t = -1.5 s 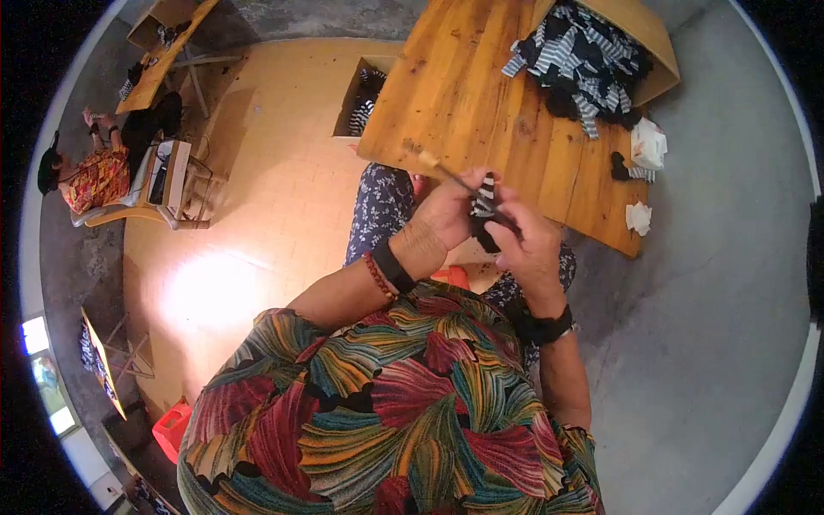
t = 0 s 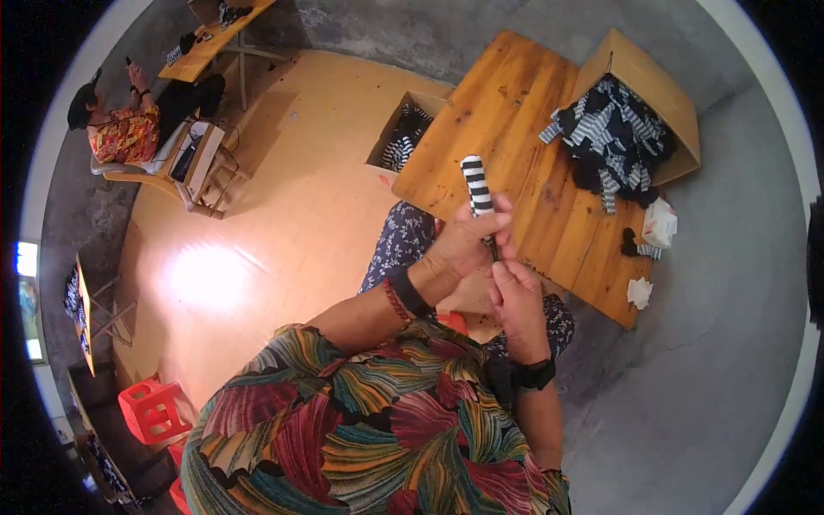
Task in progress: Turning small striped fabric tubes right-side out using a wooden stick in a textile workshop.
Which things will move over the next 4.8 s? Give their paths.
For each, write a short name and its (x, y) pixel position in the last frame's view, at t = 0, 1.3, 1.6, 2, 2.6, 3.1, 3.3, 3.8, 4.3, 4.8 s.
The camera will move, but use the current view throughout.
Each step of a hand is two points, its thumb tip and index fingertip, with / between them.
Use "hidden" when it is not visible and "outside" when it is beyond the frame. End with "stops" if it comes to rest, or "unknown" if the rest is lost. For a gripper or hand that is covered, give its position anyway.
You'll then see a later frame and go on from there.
thin dark stick with yellow band: (493, 248) hidden (514, 263) (521, 273) (519, 275) (518, 274) hidden hidden hidden hidden
striped fabric tube with black end: (478, 188) (498, 191) (500, 212) (507, 222) (504, 217) (509, 213) (507, 208) (513, 222) stops
left hand: (502, 207)/(501, 205) (520, 239)/(510, 178) (502, 173)/(515, 172) (529, 194)/(526, 166) (502, 164)/(517, 176) (535, 187)/(532, 165) (538, 201)/(538, 183) (516, 178)/(530, 182) (535, 188)/(524, 162) (518, 201)/(532, 196)
right hand: (499, 264)/(491, 276) (509, 262)/(497, 275) (513, 270)/(511, 287) (519, 286)/(520, 300) (519, 288)/(516, 304) (518, 288)/(512, 301) (512, 278)/(507, 291) (517, 274)/(513, 288) (515, 283)/(508, 296) (516, 279)/(507, 293)

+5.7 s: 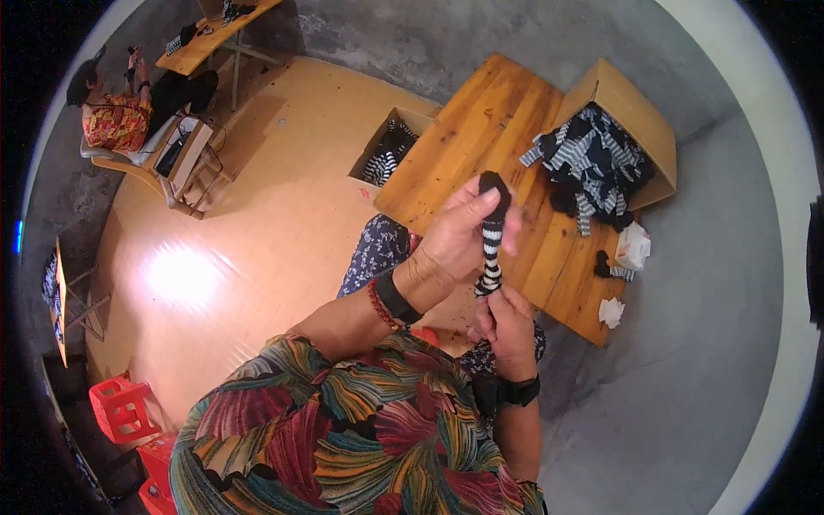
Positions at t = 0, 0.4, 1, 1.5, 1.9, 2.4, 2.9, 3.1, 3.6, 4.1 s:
left hand: (494, 190)/(511, 196) (509, 214)/(503, 213) (506, 217)/(509, 216) (485, 174)/(501, 184) (493, 192)/(501, 208) (463, 179)/(478, 196) (466, 172)/(481, 190) (469, 159)/(485, 175) (475, 165)/(490, 184) (477, 172)/(486, 188)
right hand: (493, 290)/(481, 304) (495, 287)/(485, 293) (495, 287)/(488, 303) (496, 288)/(487, 305) (492, 288)/(483, 304) (492, 307)/(486, 325) (488, 300)/(481, 320) (494, 286)/(483, 304) (490, 286)/(482, 306) (484, 282)/(475, 299)

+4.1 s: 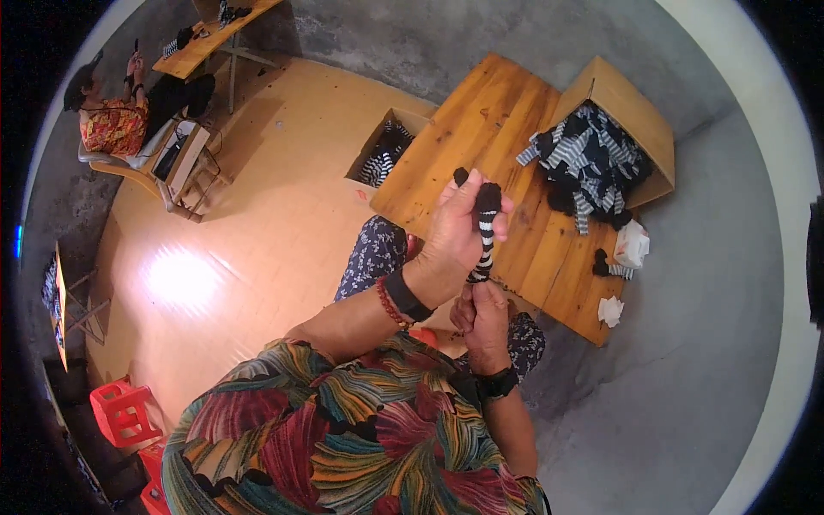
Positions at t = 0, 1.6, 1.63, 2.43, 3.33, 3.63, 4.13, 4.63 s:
striped fabric tube with black end: (485, 225) (491, 216) (490, 218) (493, 242) (497, 244) (489, 250) (500, 259) (477, 231)
left hand: (472, 171)/(481, 186) (463, 175)/(484, 168) (460, 169)/(482, 157) (489, 209)/(491, 205) (491, 219)/(506, 226) (486, 217)/(502, 205) (513, 234)/(510, 217) (472, 190)/(474, 186)
right hand: (481, 281)/(472, 299) (495, 275)/(484, 296) (496, 278)/(487, 299) (493, 297)/(484, 317) (487, 292)/(477, 318) (506, 298)/(497, 315) (493, 305)/(484, 324) (493, 297)/(486, 317)

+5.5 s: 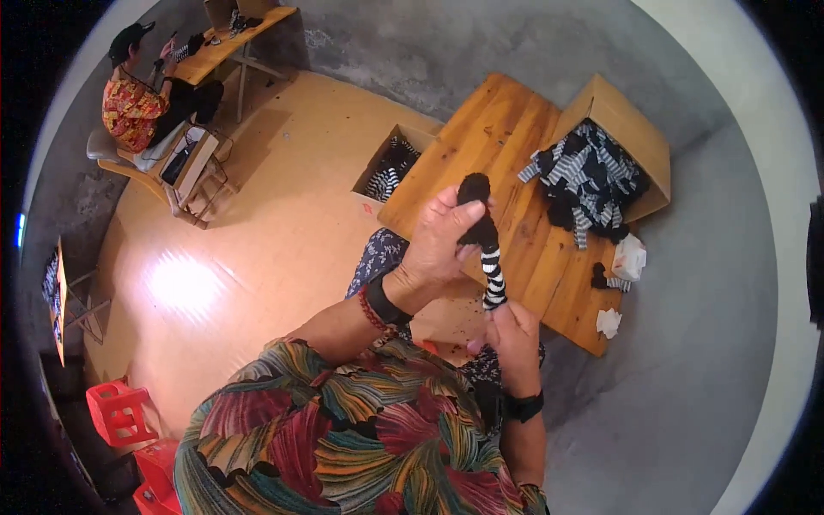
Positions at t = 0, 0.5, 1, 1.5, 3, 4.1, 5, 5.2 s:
striped fabric tube with black end: (487, 239) (497, 246) (494, 257) (492, 250) (497, 251) (507, 263) (506, 254) (513, 253)
left hand: (482, 205)/(488, 200) (499, 241)/(509, 237) (497, 189)/(500, 215) (486, 206)/(494, 229) (492, 194)/(504, 206) (517, 222)/(503, 241) (486, 226)/(492, 228) (491, 248)/(491, 239)
right hand: (498, 302)/(490, 323) (497, 292)/(485, 311) (496, 304)/(493, 321) (501, 295)/(492, 309) (493, 297)/(483, 312) (492, 303)/(486, 324) (509, 301)/(501, 316) (517, 299)/(506, 317)

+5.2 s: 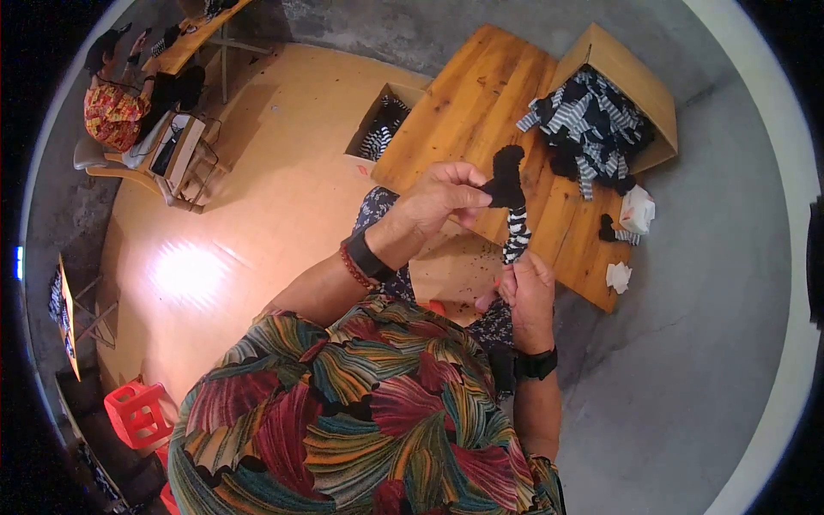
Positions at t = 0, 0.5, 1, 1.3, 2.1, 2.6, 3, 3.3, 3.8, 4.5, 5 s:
thin dark stick with yellow band: hidden hidden hidden (528, 273) (492, 237) (548, 230) (585, 197) (573, 172) (556, 217) (503, 235) (520, 232)
striped fabric tube with black end: (512, 203) (502, 213) (475, 217) (445, 164) (456, 232) (351, 122) hidden hidden hidden hidden hidden
striped fabric tube with black end: hidden hidden hidden hidden hidden hidden hidden hidden (524, 237) (493, 257) (492, 258)
left hand: (488, 199)/(487, 189) (486, 169)/(495, 163) (489, 161)/(491, 159) (457, 135)/(460, 142) (460, 170)/(462, 175) (364, 101)/(364, 103) (364, 105)/(355, 100) (411, 130)/(411, 124) (511, 236)/(512, 249) (497, 237)/(497, 237) (492, 251)/(494, 240)
right hand: (519, 253)/(508, 272) (509, 259)/(499, 279) (502, 274)/(498, 295) (541, 305)/(547, 322) (470, 288)/(466, 282) (534, 257)/(533, 254) (575, 212)/(576, 211) (571, 186)/(575, 187) (534, 238)/(532, 232) (497, 263)/(499, 262) (499, 260)/(494, 265)

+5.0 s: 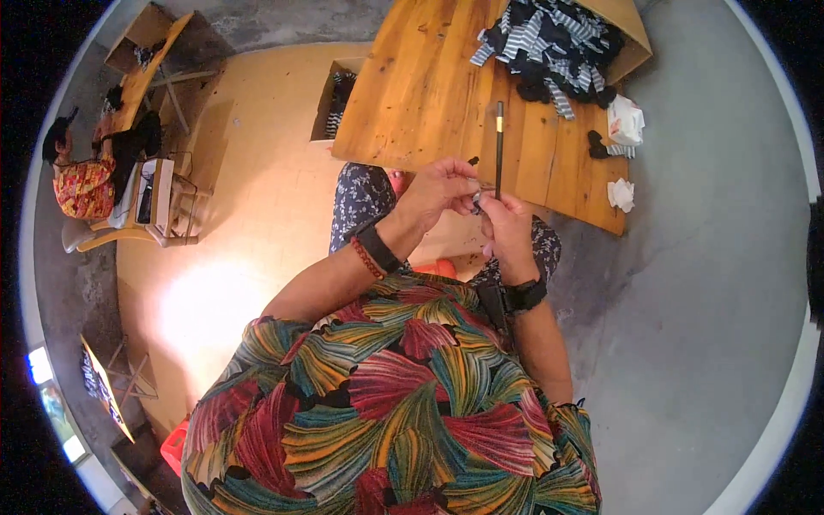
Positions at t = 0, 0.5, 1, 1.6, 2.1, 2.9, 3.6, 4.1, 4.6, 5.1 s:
thin dark stick with yellow band: (498, 161) (484, 160) (500, 164) (499, 162) (501, 163) (496, 166) (473, 163) (433, 169) (454, 167) (471, 169)
striped fabric tube with black end: (475, 196) (477, 193) (475, 196) (473, 203) (471, 203) (464, 211) (475, 182) (428, 168) (456, 201) (458, 214)
left hand: (472, 187)/(473, 176) (466, 194)/(473, 174) (473, 199)/(467, 200) (472, 199)/(469, 198) (463, 199)/(461, 200) (461, 203)/(456, 210) (460, 196)/(465, 197) (453, 190)/(453, 191) (456, 226)/(452, 223) (451, 204)/(457, 200)
right hand: (483, 196)/(479, 202) (474, 199)/(470, 205) (482, 198)/(479, 202) (482, 201)/(483, 209) (485, 203)/(478, 204) (478, 203)/(476, 206) (462, 204)/(463, 211) (468, 195)/(473, 191) (469, 206)/(464, 204) (471, 221)/(466, 218)

